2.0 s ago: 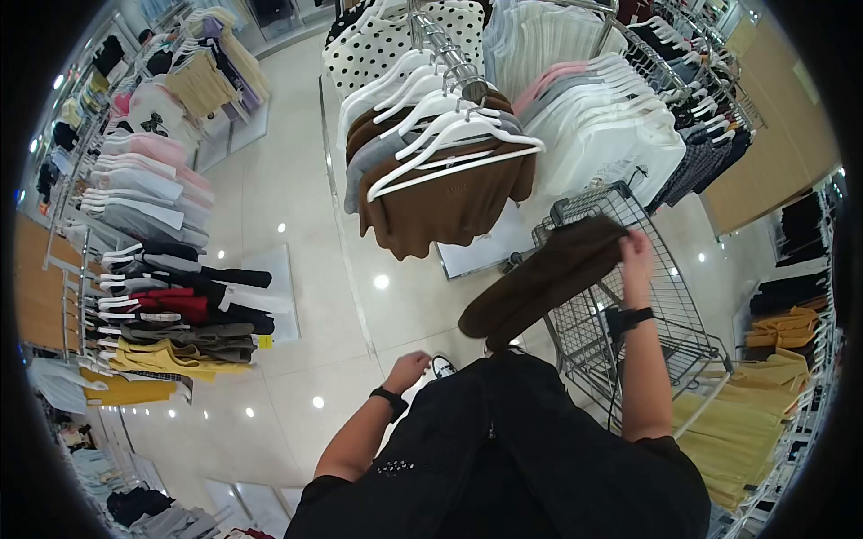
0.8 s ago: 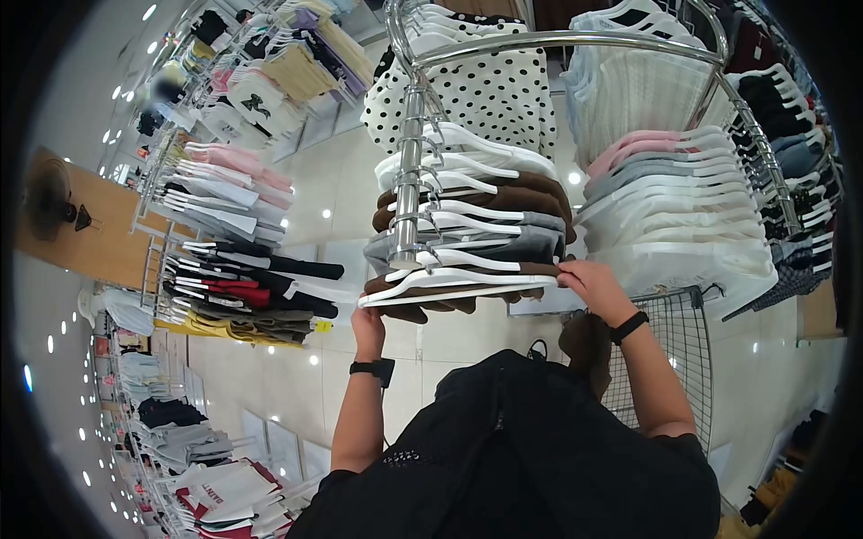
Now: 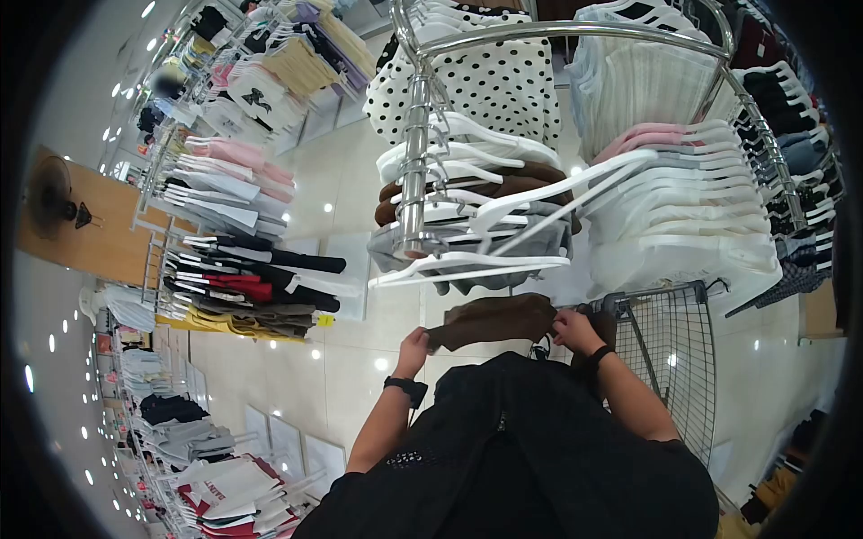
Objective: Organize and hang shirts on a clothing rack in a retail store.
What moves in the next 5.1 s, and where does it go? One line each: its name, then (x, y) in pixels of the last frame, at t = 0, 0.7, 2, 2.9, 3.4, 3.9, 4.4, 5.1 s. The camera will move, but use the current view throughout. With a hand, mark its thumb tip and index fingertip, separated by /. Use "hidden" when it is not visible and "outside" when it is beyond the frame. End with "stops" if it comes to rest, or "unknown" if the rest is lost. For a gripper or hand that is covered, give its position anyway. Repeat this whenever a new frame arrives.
brown short-sleeve shirt: (494, 321) (482, 374) (594, 338) stops
gray short-sleeve shirt: (465, 267) (465, 267) (465, 267) (465, 267) (465, 267) (465, 267) (465, 267) (476, 243)
pair of white hangers: (506, 243) (506, 243) (506, 243) (478, 229) (647, 316) (628, 230) (615, 108) (603, 126)
left hand: (426, 330)/(432, 332) (464, 378)/(463, 390) (410, 402)/(414, 402) (411, 408)/(414, 405) (408, 401)/(412, 398) (412, 386)/(417, 386) (414, 382)/(417, 379) (376, 234)/(378, 231)
right hand: (554, 320)/(554, 322) (462, 399)/(467, 387) (537, 257)/(556, 202) (513, 297)/(530, 305) (627, 415)/(629, 418) (629, 323)/(634, 344) (630, 148)/(644, 164) (627, 173)/(636, 170)

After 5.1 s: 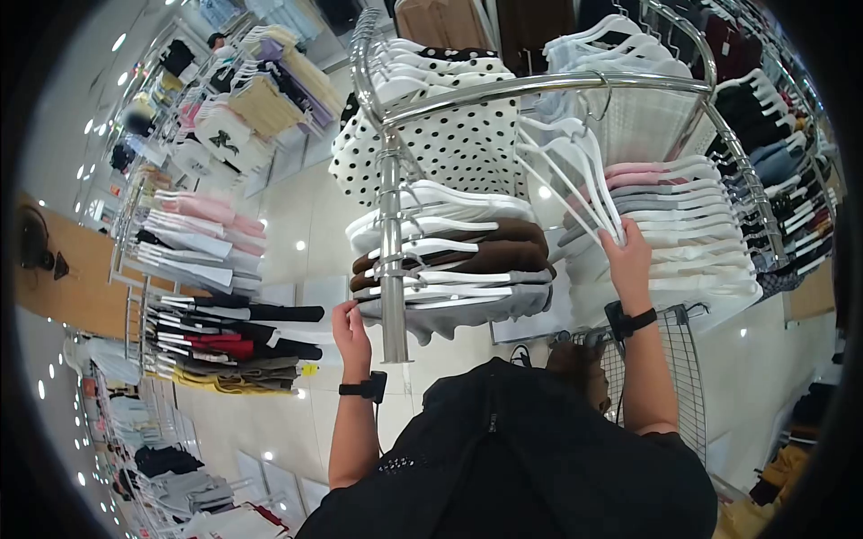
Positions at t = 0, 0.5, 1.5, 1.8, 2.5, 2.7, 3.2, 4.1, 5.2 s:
gray short-sleeve shirt: (456, 311) (470, 305) (445, 318) (440, 326) (446, 408) (438, 438) (470, 488) (568, 451) hidden
pair of white hangers: (577, 172) (626, 168) (583, 175) stops
left hand: (354, 306)/(356, 301) (378, 321)/(379, 312) (356, 327)/(359, 315) (347, 332)/(355, 330) (414, 405)/(417, 416) (435, 441)/(437, 446) (468, 476)/(477, 477) (418, 491)/(419, 492) (351, 305)/(352, 287)
right hand: (604, 228)/(613, 221) (682, 219)/(686, 217) (527, 286)/(520, 265) (536, 312)/(532, 295) (467, 407)/(472, 410) (429, 458)/(439, 452) (474, 502)/(480, 488) (575, 461)/(595, 442) (564, 294)/(562, 276)

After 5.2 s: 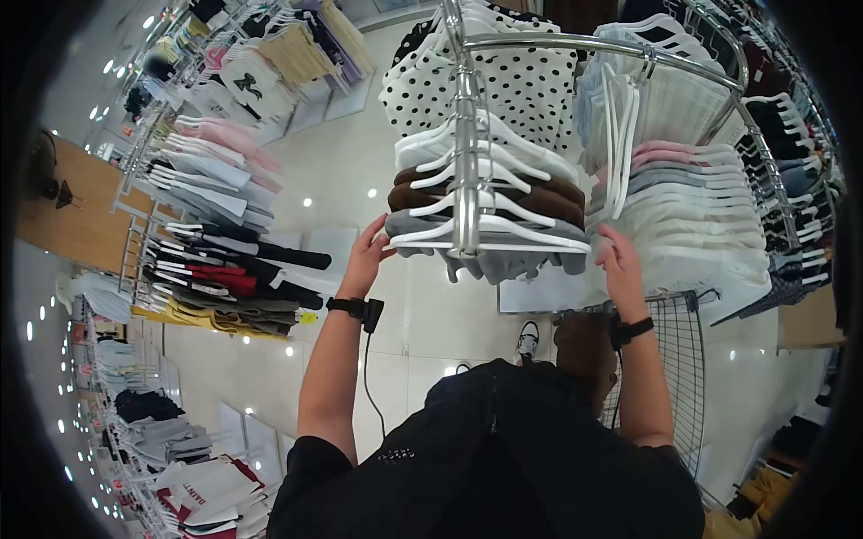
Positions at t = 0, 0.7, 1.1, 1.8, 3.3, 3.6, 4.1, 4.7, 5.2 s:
gray short-sleeve shirt: (488, 247) (488, 265) (478, 311) (477, 400) (580, 405) (581, 411) stops
brown short-sleeve shirt: (512, 208) (512, 208) (512, 208) (512, 208) (512, 208) (512, 208) (512, 208) (487, 208) (500, 228)
left hand: (384, 231)/(386, 214) (383, 261)/(390, 258) (432, 304)/(434, 307) (468, 387)/(479, 388) (426, 415)/(428, 415) (402, 385)/(407, 385) (365, 222)/(374, 217) (376, 212)/(386, 207) (397, 236)/(404, 236)
right hand: (603, 241)/(602, 225) (581, 247)/(582, 247) (528, 308)/(529, 308) (481, 422)/(489, 413) (590, 423)/(609, 405) (597, 420)/(613, 411) (620, 224)/(617, 217) (562, 205)/(560, 197) (569, 210)/(570, 207)

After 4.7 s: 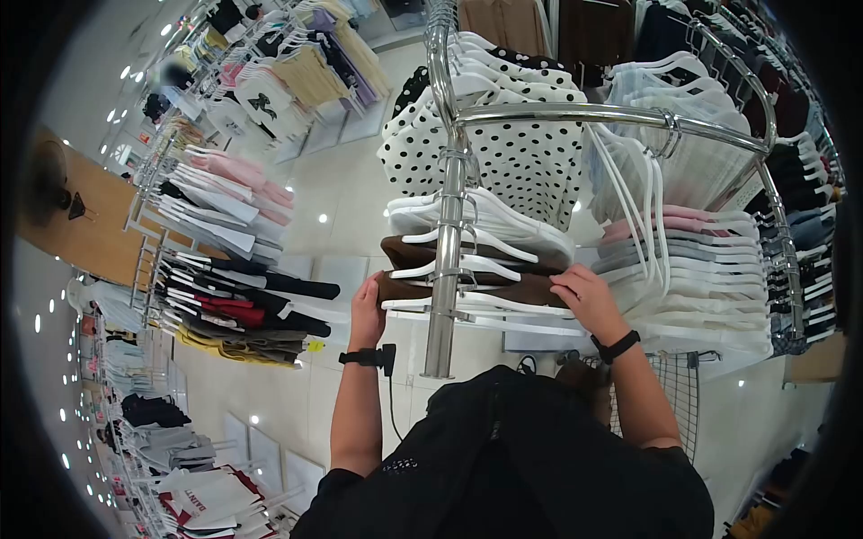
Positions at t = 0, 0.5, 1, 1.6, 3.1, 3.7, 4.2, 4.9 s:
brown short-sleeve shirt: (479, 288) (488, 306) (490, 354) (494, 398) (548, 525) (523, 538) hidden hidden
bunch of three white hangers: (479, 300) (479, 300) (479, 300) (479, 300) (479, 300) (479, 300) (479, 300) (451, 292)
left hand: (372, 276)/(384, 269) (394, 298)/(402, 296) (448, 338)/(451, 347) (485, 401)/(485, 401) (470, 483)/(471, 479) (414, 450)/(417, 450) (395, 430)/(400, 430) (419, 430)/(418, 429)
right hand: (556, 287)/(556, 277) (563, 293)/(565, 289) (556, 345)/(554, 340) (483, 416)/(493, 396) (569, 509)/(569, 502) (576, 464)/(587, 458) (526, 364)/(560, 328) (513, 330)/(525, 284)

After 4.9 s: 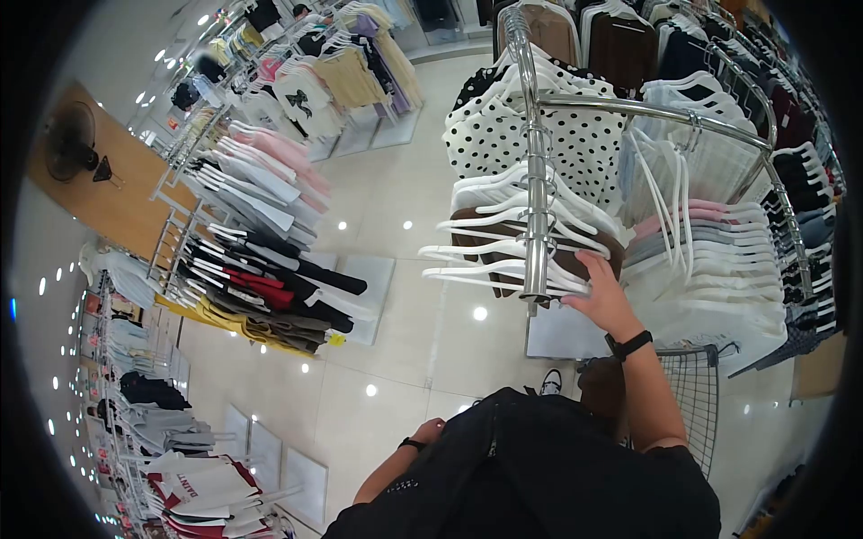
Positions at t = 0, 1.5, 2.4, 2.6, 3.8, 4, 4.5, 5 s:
bunch of three white hangers: (510, 263) (514, 245) (655, 327) (663, 272) (630, 167) (625, 171) (632, 176) (613, 175)
left hand: (447, 422)/(445, 422) (404, 430)/(407, 430) (416, 418)/(421, 418) (422, 414)/(426, 412) (473, 373)/(472, 376) (476, 368)/(476, 371) (480, 358)/(483, 361) (461, 380)/(461, 379)
right hand: (568, 297)/(580, 253) (561, 293)/(574, 293) (675, 394)/(686, 401) (687, 326)/(706, 349) (648, 208)/(666, 204) (643, 216)/(658, 209) (658, 219)/(668, 211) (630, 215)/(647, 213)

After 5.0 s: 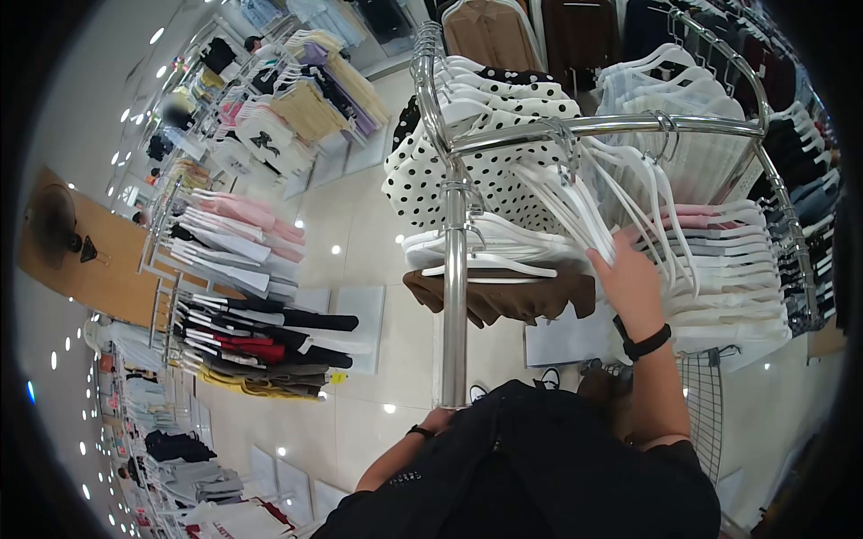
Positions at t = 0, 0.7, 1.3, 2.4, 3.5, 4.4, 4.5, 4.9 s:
brown short-sleeve shirt: (502, 296) (502, 296) (502, 296) (502, 296) (491, 299) (474, 345) (473, 348) (493, 331)
bunch of three white hangers: (569, 206) (598, 197) (599, 228) stops
white hanger: (488, 267) (488, 267) (488, 267) (488, 267) (489, 268) (476, 318) (474, 319) (487, 302)
left hand: (454, 413)/(454, 410) (437, 410)/(440, 406) (433, 405)/(435, 403) (444, 401)/(445, 401) (408, 282)/(411, 273) (384, 320)/(390, 315) (383, 320)/(390, 316) (386, 309)/(393, 309)
right hand: (594, 252)/(614, 244) (607, 235)/(634, 234) outside/(635, 527) outside (562, 283)/(562, 264) (575, 322)/(569, 321) (573, 324)/(568, 325) (587, 308)/(581, 313)

